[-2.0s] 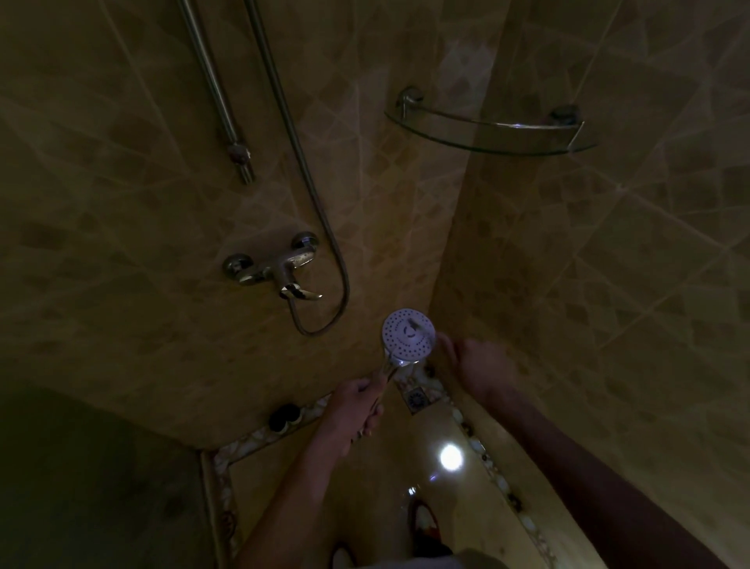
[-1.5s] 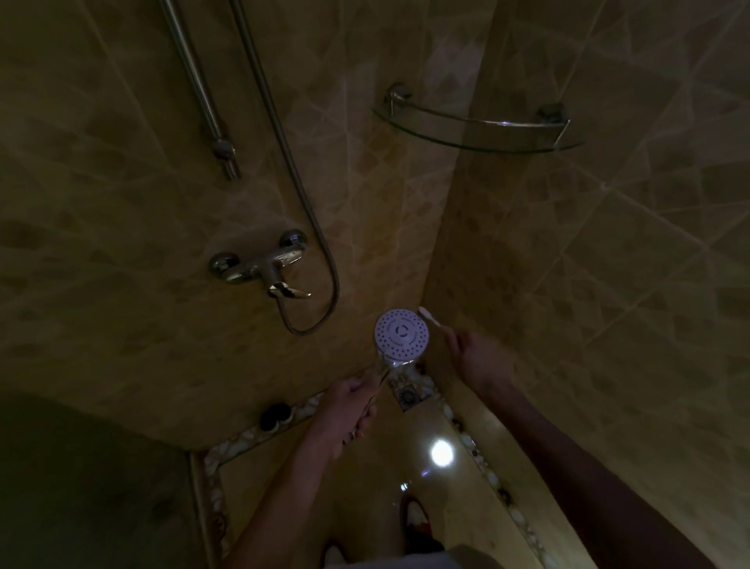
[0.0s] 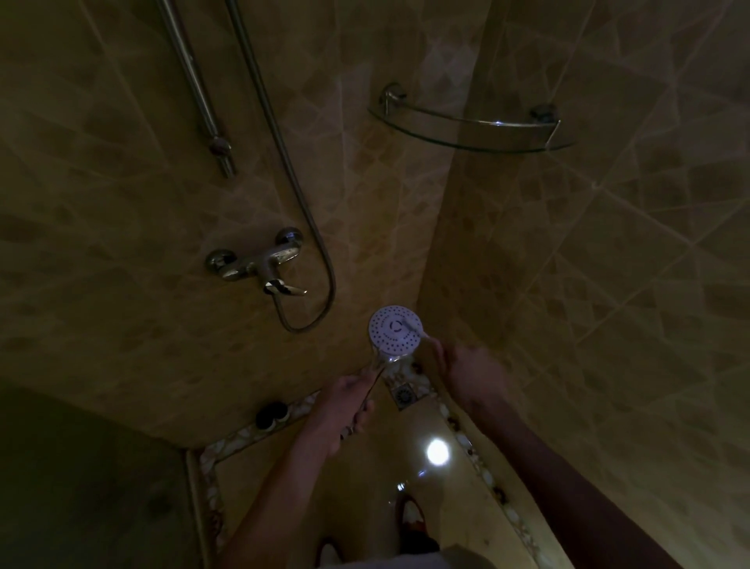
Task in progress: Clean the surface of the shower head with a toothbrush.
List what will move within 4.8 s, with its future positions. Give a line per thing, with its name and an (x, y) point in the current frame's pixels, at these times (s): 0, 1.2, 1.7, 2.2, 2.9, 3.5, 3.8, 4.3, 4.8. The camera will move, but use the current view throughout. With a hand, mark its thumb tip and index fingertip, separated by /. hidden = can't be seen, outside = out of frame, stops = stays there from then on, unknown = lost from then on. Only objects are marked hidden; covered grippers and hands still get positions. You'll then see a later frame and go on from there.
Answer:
chrome handheld shower head: (393, 338) (391, 349) (399, 340) (413, 331) (419, 322) (427, 316) stops
toothbrush with dark bristles: (427, 337) (429, 355) (448, 336) (454, 326) (453, 336) (446, 331) stops
left hand: (375, 370)/(374, 390) (375, 380)/(381, 396) (383, 374)/(387, 392) (401, 366)/(404, 385) (410, 353)/(406, 377) (417, 345)/(416, 368) stops
right hand: (435, 341)/(445, 351) (439, 360)/(446, 366) (454, 338)/(460, 349) (460, 325)/(462, 338) (465, 339)/(464, 352) (457, 332)/(453, 340) (456, 331)/(463, 344) (456, 332)/(457, 341) (450, 330)/(460, 355)

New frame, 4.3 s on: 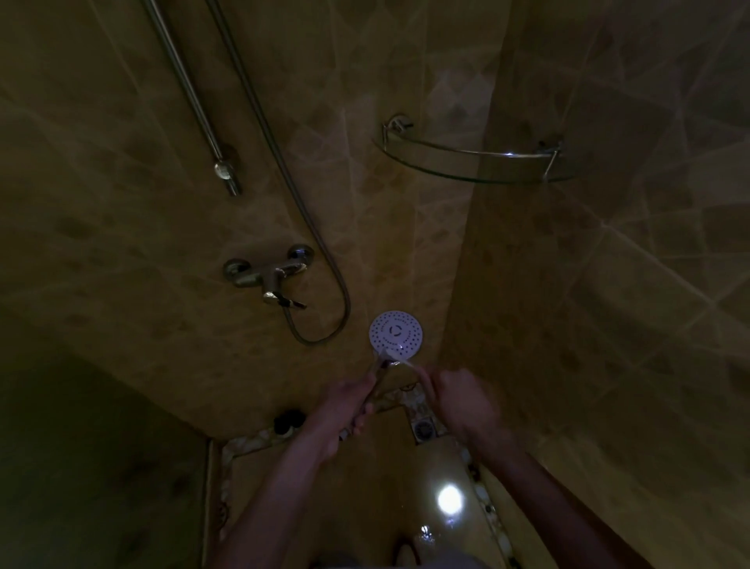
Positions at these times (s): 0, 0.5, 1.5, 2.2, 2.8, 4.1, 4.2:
chrome handheld shower head: (393, 343) (390, 346) (391, 338) (389, 346) (398, 347) (408, 346) (408, 346)
toothbrush with dark bristles: (412, 367) (412, 364) (425, 354) (424, 364) (440, 338) (430, 327) (434, 321)
left hand: (375, 371)/(373, 398) (374, 374)/(374, 396) (375, 367)/(372, 394) (373, 371)/(374, 400) (380, 370)/(378, 399) (389, 371)/(387, 394) (391, 373)/(387, 395)
right hand: (420, 367)/(428, 377) (416, 364)/(427, 393) (429, 356)/(434, 371) (428, 366)/(431, 385) (450, 339)/(448, 355) (433, 326)/(426, 338) (434, 325)/(427, 336)

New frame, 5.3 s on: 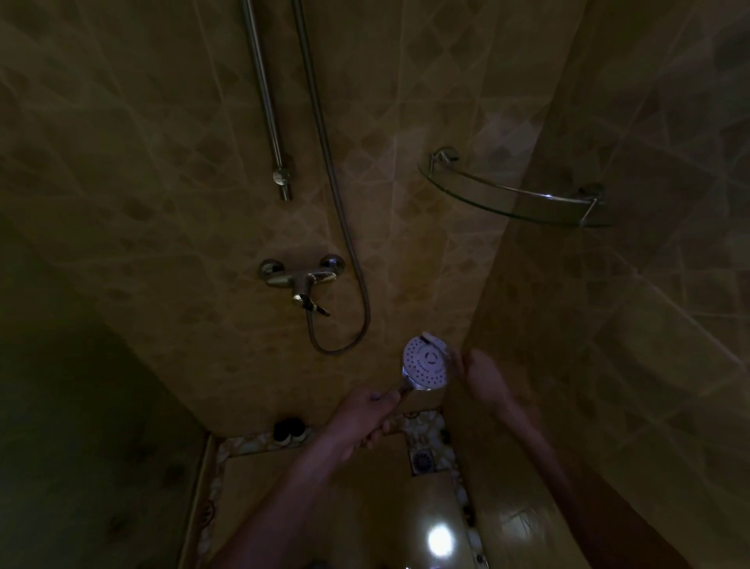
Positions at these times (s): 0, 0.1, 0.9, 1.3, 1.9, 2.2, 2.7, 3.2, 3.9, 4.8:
chrome handheld shower head: (421, 368) (420, 367) (421, 363) (422, 363) (419, 367) (419, 368) (420, 367) (431, 361) stops
toothbrush with dark bristles: (449, 353) (450, 352) (450, 346) (453, 350) (434, 359) (424, 370) (431, 381) (456, 368) (457, 376) (449, 388)
left hand: (399, 392)/(393, 414) (397, 389)/(391, 413) (399, 384)/(397, 404) (397, 387)/(393, 409) (394, 388)/(387, 413) (394, 390)/(384, 417) (394, 390)/(384, 416) (409, 383)/(401, 408) (412, 375)/(405, 401) (412, 377)/(407, 402)
right hand: (452, 350)/(454, 373) (452, 349)/(455, 369) (447, 344)/(449, 368) (453, 351)/(455, 374) (438, 356)/(440, 374) (430, 370)/(440, 383) (439, 376)/(445, 405) (469, 375)/(468, 396) (466, 382)/(469, 398) (455, 388)/(459, 414)

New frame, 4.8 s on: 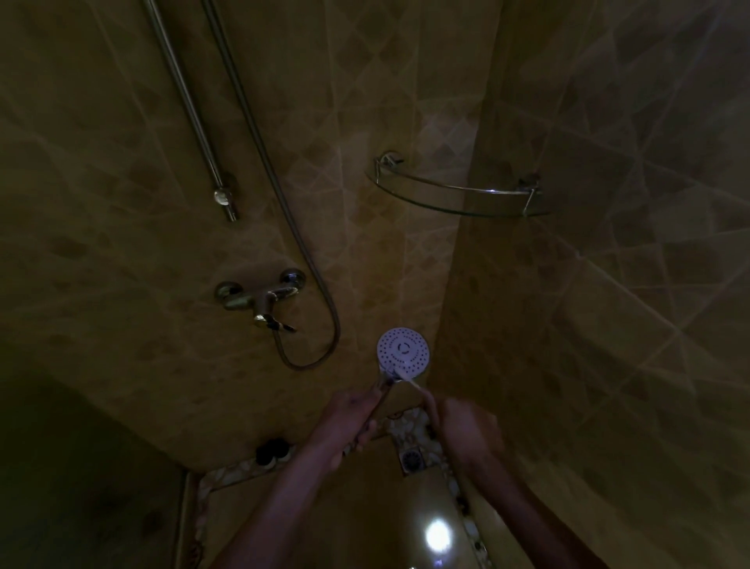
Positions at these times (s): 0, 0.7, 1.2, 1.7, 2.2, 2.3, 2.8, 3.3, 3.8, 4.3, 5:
chrome handheld shower head: (400, 360) (396, 356) (386, 365) (382, 369) (386, 373) (394, 368) (401, 368) (399, 367) (395, 370) (392, 372) (399, 378)
toothbrush with dark bristles: (421, 389) (436, 371) (416, 395) (407, 394) (415, 394) (435, 369) (437, 373) (439, 369) (431, 386) (433, 383) (433, 361)
left hand: (382, 384)/(380, 410) (378, 383)/(372, 408) (368, 391)/(364, 417) (362, 393)/(358, 422) (365, 400)/(365, 425) (371, 396)/(371, 424) (381, 393)/(376, 422) (378, 393)/(371, 421) (375, 395)/(371, 420) (370, 397)/(369, 427) (377, 406)/(375, 435)
right hand: (425, 389)/(433, 413) (442, 379)/(446, 402) (420, 399)/(420, 413) (414, 397)/(419, 409) (419, 396)/(421, 416) (437, 371)/(438, 391) (443, 378)/(446, 396) (448, 374)/(451, 384) (433, 388)/(439, 406) (440, 389)/(447, 410) (436, 359)/(437, 377)

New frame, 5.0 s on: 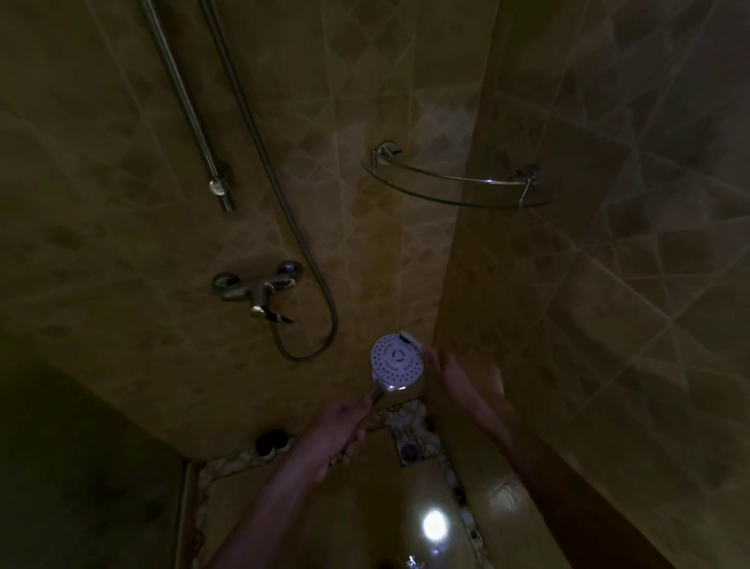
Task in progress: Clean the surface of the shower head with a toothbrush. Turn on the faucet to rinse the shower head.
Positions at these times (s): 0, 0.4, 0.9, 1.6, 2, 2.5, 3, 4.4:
chrome handheld shower head: (393, 368) (390, 375) (363, 379) (334, 312) (329, 305) (286, 312) (201, 299) (28, 82)
toothbrush with dark bristles: (428, 352) (419, 348) (400, 351) (444, 125) (451, 161) (443, 167) hidden hidden
flexible metal shower hose: (293, 228) (293, 228) (293, 228) (293, 228) (293, 228) (293, 228) (293, 228) (272, 158)
left hand: (371, 395)/(368, 424) (367, 405)/(370, 426) (341, 410)/(343, 437) (318, 351)/(319, 380) (314, 341)/(318, 374) (278, 356)/(284, 383) (195, 358)/(205, 373) (53, 159)/(73, 167)
right hand: (431, 350)/(432, 368) (422, 347)/(425, 365) (403, 348)/(413, 361) (460, 134)/(454, 132) (467, 171)/(461, 165) (459, 174)/(457, 170) (336, 140)/(331, 139) outside

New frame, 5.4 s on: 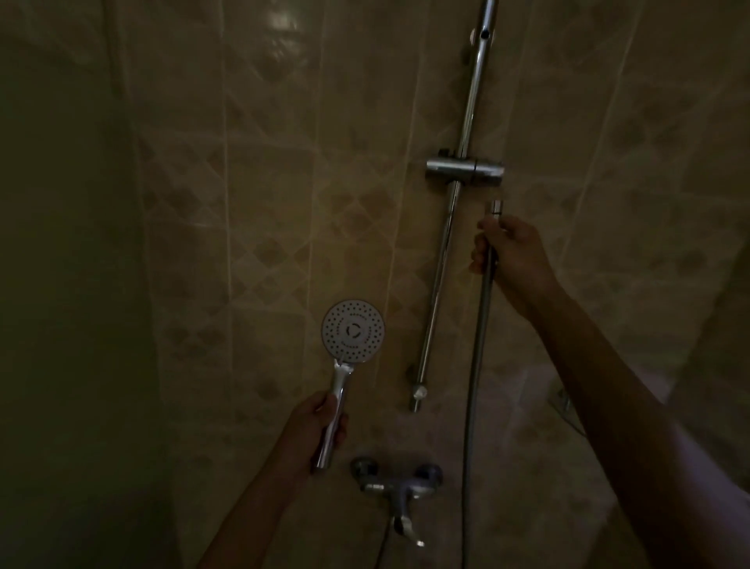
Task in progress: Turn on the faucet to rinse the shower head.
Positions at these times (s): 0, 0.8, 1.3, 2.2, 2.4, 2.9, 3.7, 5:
chrome handheld shower head: (350, 343) (304, 531) outside outside outside outside outside outside
flexible metal shower hose: (470, 422) outside outside outside outside outside outside outside
left hand: (337, 397)/(346, 406) outside outside outside outside outside outside outside
right hand: (484, 218)/(474, 230) (403, 544)/(409, 546) (395, 561)/(399, 557) (389, 563)/outside outside outside outside outside

